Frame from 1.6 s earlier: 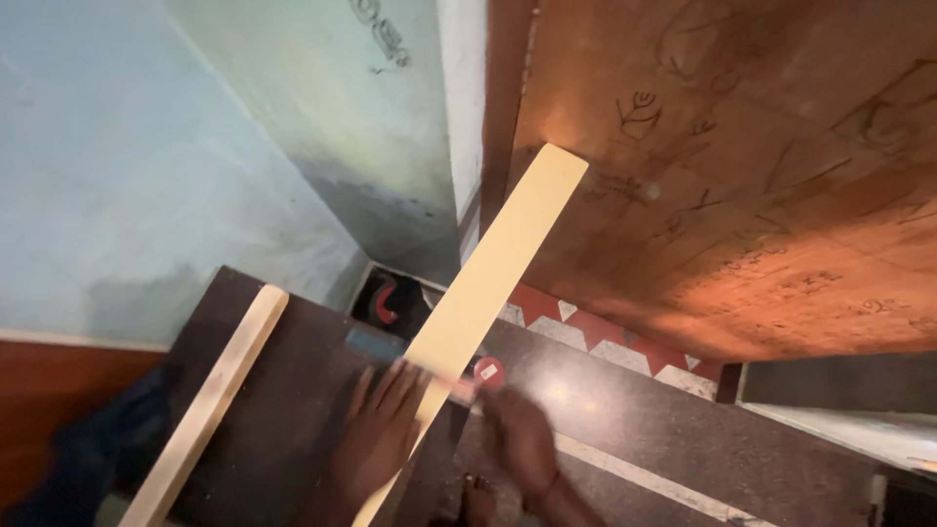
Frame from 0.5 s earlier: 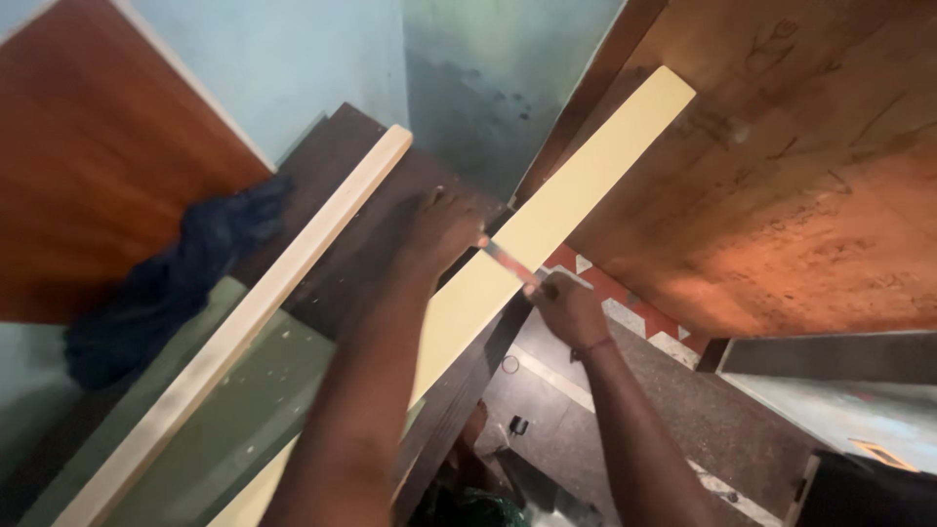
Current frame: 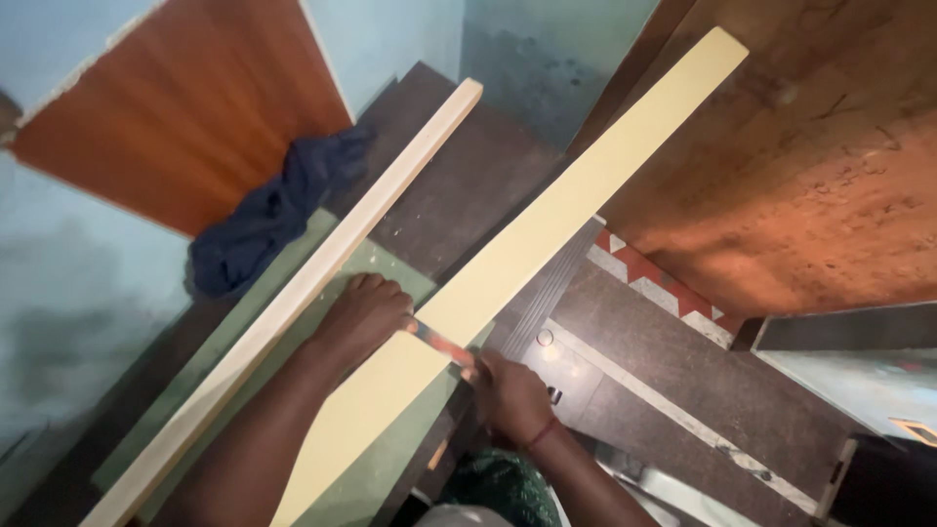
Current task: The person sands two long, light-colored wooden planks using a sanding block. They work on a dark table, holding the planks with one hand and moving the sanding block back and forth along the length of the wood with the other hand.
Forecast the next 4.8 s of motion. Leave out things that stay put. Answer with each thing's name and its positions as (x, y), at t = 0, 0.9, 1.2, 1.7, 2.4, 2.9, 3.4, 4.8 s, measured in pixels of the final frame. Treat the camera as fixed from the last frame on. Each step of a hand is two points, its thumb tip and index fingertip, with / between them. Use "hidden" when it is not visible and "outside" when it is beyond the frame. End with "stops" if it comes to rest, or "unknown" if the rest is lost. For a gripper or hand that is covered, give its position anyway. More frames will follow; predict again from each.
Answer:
blue and orange flat blade: (435, 340) (374, 434) (445, 350) (336, 458) (376, 407) (376, 381) (394, 350) (323, 448)
wide pale yellow plank: (410, 363) (410, 363) (410, 363) (410, 363) (410, 363) (361, 421) (370, 417) outside
left hand: (405, 328)/(401, 319) (340, 417)/(337, 408) (416, 335)/(411, 331) (302, 443)/(299, 438) (348, 397)/(346, 384) outside/(271, 483) (333, 506)/(321, 460) (286, 434)/(276, 422)
right hand: (475, 369)/(477, 366) (402, 470)/(410, 443) (472, 380)/(489, 377) (363, 489)/(371, 465) (403, 451)/(422, 445) (414, 444)/(436, 443) (444, 419)/(450, 399) (366, 467)/(391, 478)

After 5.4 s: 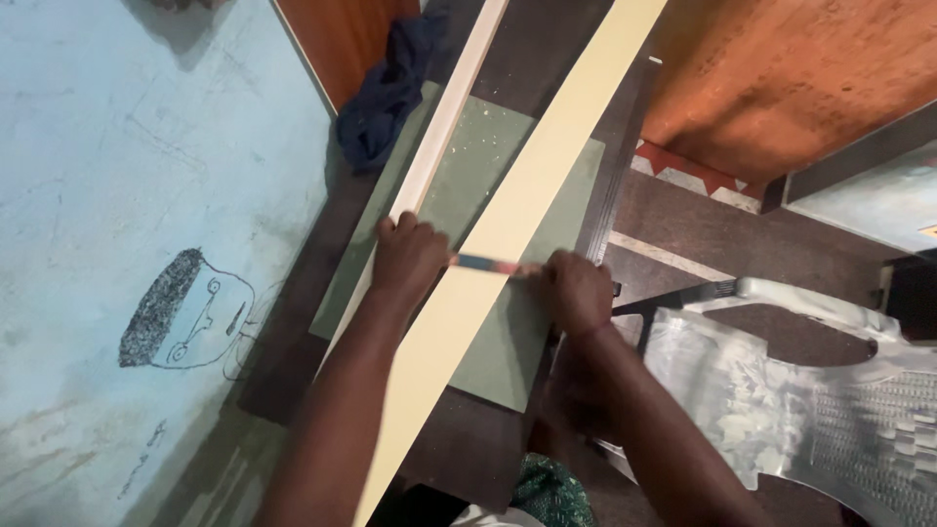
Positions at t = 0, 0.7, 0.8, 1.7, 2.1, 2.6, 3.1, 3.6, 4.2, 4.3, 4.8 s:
blue and orange flat blade: (486, 265) (458, 311) (470, 294) (417, 342) (387, 408) (390, 451) (433, 406) (356, 514) (403, 435) (379, 471) (458, 307)
left hand: (452, 260)/(438, 255) (423, 306)/(412, 300) (438, 283)/(426, 278) (383, 339)/(366, 331) (348, 409)/(337, 403) (358, 435)/(350, 429) (400, 389)/(389, 383) (323, 502)/(315, 491) (378, 427)/(382, 403) (350, 469)/(349, 440) (445, 303)/(428, 277)
right hand: (533, 268)/(551, 277) (510, 320)/(528, 324) (518, 304)/(536, 310) (468, 367)/(484, 363) (438, 411)/(461, 414) (440, 473)/(460, 467) (481, 420)/(502, 426) outside (449, 473)/(465, 471) (432, 496)/(445, 489) (507, 333)/(520, 344)

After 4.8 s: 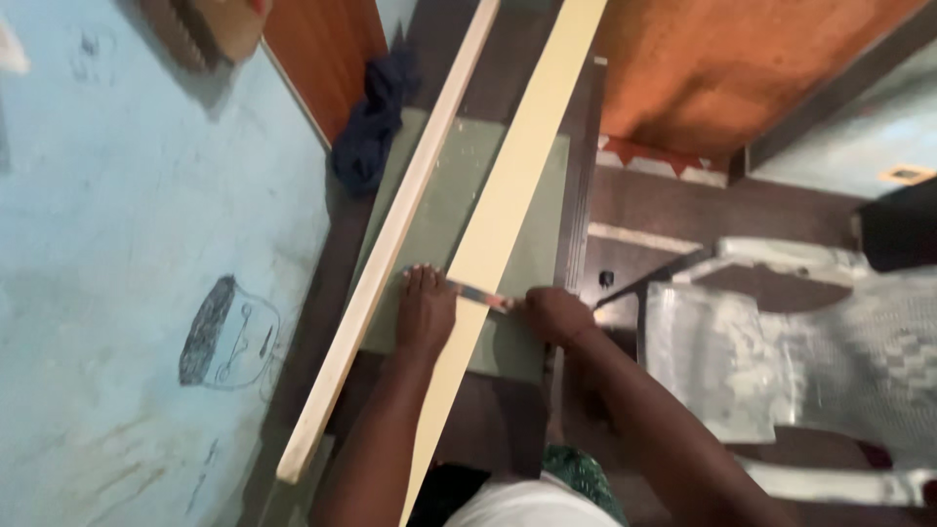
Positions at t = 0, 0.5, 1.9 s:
blue and orange flat blade: (468, 293) (447, 349) (484, 244)
left hand: (456, 289)/(436, 271) (448, 357)/(410, 336) (484, 250)/(461, 222)
right hand: (518, 306)/(532, 315) (508, 354)/(505, 350) (532, 268)/(533, 254)

